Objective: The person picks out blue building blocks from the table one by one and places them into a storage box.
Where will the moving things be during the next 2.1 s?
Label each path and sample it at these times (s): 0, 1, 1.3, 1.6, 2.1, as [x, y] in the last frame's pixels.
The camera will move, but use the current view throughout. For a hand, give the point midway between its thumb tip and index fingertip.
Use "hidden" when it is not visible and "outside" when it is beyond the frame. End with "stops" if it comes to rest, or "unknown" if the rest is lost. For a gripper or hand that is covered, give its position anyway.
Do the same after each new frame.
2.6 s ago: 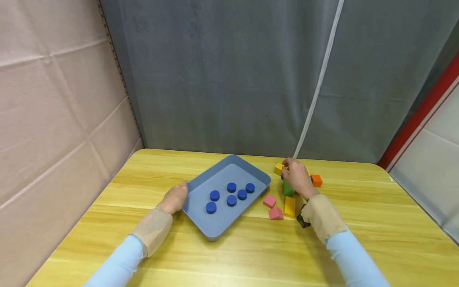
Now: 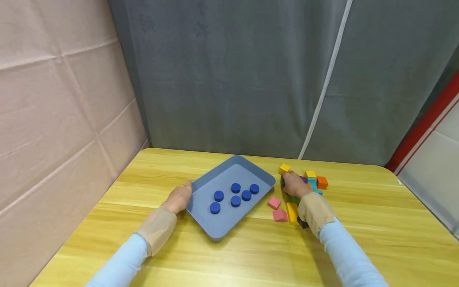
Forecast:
blue round block: hidden [286, 179] [285, 177] [282, 174] [271, 169]
right hand: [284, 185] [284, 181] [284, 179] [280, 175] [269, 168]

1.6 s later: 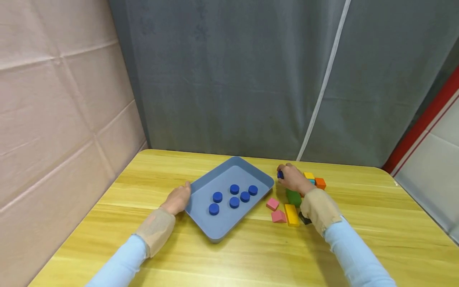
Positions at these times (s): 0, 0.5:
blue round block: [280, 175] [270, 170]
right hand: [278, 176] [268, 169]

